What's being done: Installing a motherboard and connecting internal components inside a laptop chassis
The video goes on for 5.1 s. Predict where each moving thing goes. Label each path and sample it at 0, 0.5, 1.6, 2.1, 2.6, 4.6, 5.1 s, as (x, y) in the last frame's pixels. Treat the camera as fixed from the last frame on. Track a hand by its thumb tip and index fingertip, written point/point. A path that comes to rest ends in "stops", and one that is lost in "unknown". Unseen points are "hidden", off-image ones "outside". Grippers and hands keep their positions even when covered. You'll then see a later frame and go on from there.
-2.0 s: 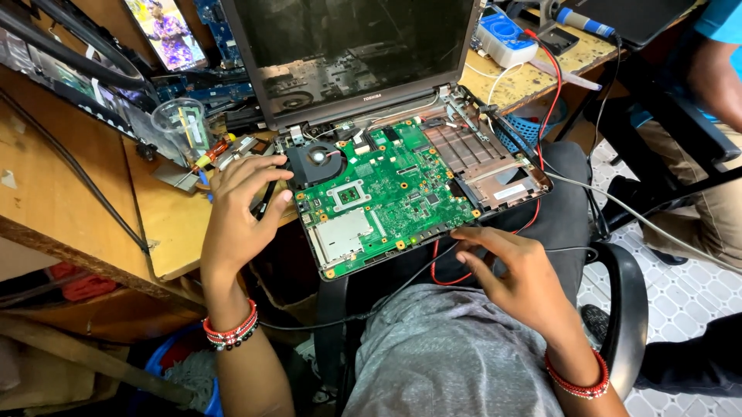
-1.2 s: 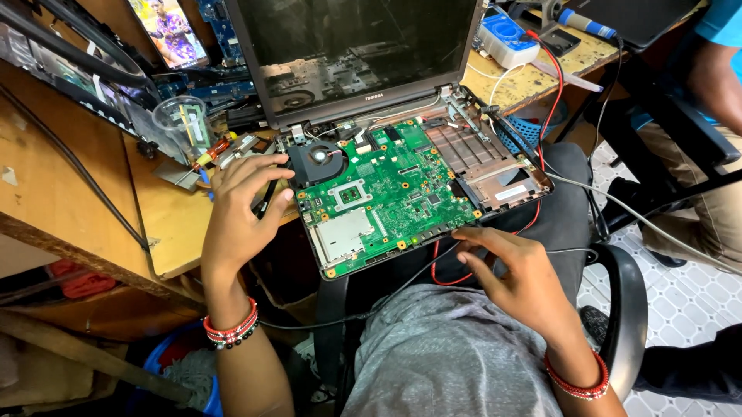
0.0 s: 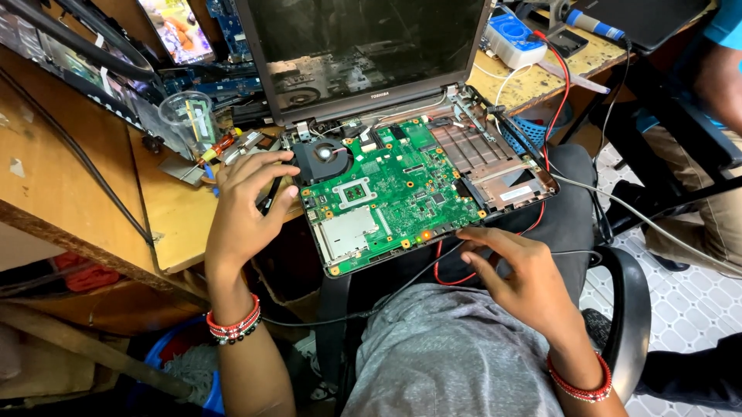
right hand: (465, 252)/(453, 229) (465, 252)/(453, 228) (466, 252)/(454, 228) (465, 251)/(453, 228) (465, 255)/(455, 233) (480, 256)/(467, 241) (487, 249)/(476, 235)

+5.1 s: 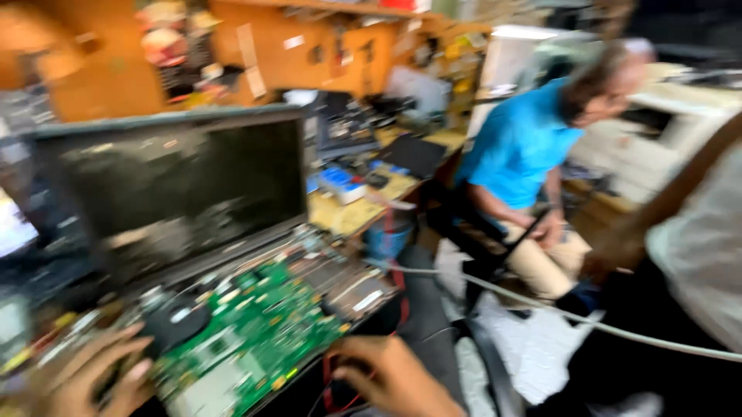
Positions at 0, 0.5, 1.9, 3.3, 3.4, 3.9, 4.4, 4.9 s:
left hand: (144, 363)/(148, 340) (137, 373)/(144, 358) (148, 375)/(152, 358) stops
right hand: (334, 371)/(326, 361) (333, 382)/(325, 363) (505, 287)/(509, 288) (341, 246)/(339, 239) (341, 246)/(339, 239) (343, 235)/(342, 231) stops

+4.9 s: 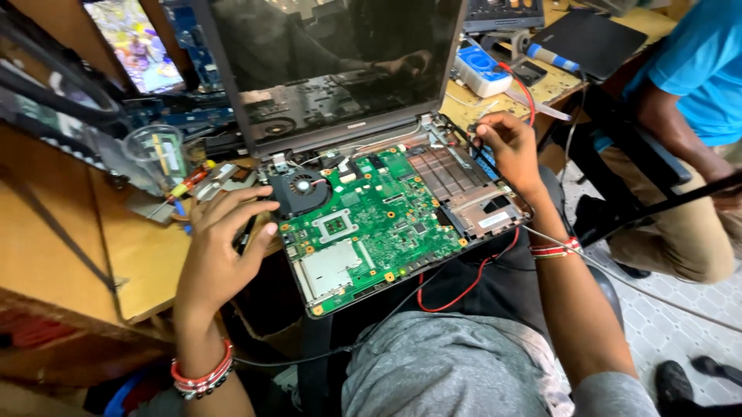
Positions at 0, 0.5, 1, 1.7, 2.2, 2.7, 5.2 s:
left hand: (273, 226)/(279, 210) (268, 200)/(286, 228) (365, 193)/(324, 238) (367, 194)/(328, 236) (209, 160)/(237, 204) (188, 199)/(212, 233) (157, 193)/(184, 211)
right hand: (479, 128)/(478, 123) (478, 129)/(478, 125) (475, 129)/(476, 125) (475, 132)/(476, 129) (479, 130)/(478, 127) (484, 124)/(479, 126) (590, 217)/(590, 212)

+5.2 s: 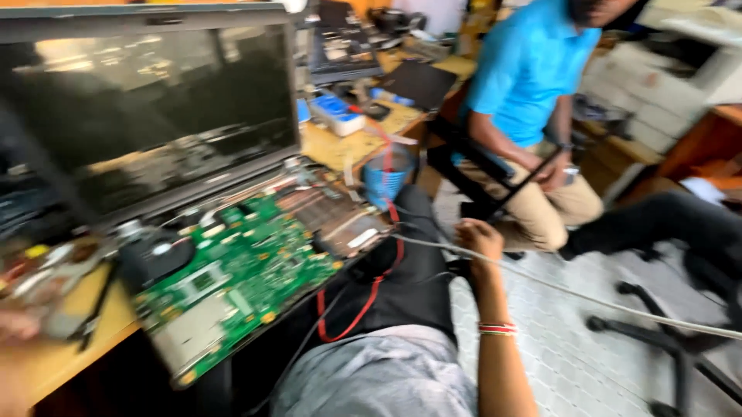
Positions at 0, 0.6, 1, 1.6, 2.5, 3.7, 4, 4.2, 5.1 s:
left hand: outside/(29, 326) outside/(38, 328) (4, 304)/(48, 325) (13, 302)/(57, 324) (16, 298)/(53, 318) (43, 310)/(71, 333) (61, 309)/(85, 331) (122, 325)/(114, 320) (187, 378)/(170, 309)
right hand: (463, 224)/(462, 221) (458, 226)/(456, 224) (458, 225)/(456, 223) (459, 224)/(457, 224) (457, 225)/(455, 223) (245, 219)/(236, 209) (216, 231)/(212, 220) (223, 232)/(219, 219) (224, 225)/(218, 223)

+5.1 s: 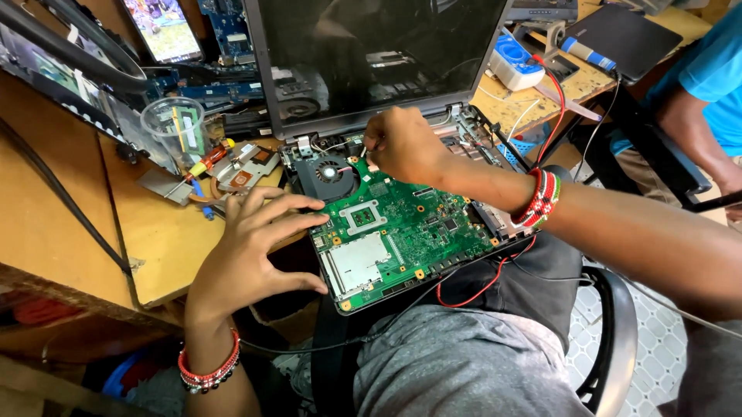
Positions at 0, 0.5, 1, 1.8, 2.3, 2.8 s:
display cable with connector: (369, 153) (367, 150) (366, 150) (366, 148) (365, 152) (389, 132)
right hand: (371, 152)/(367, 147) (365, 161)/(361, 143) (360, 158)/(362, 148) (370, 155)/(359, 142) (370, 155)/(354, 141) (688, 115)/(702, 99)

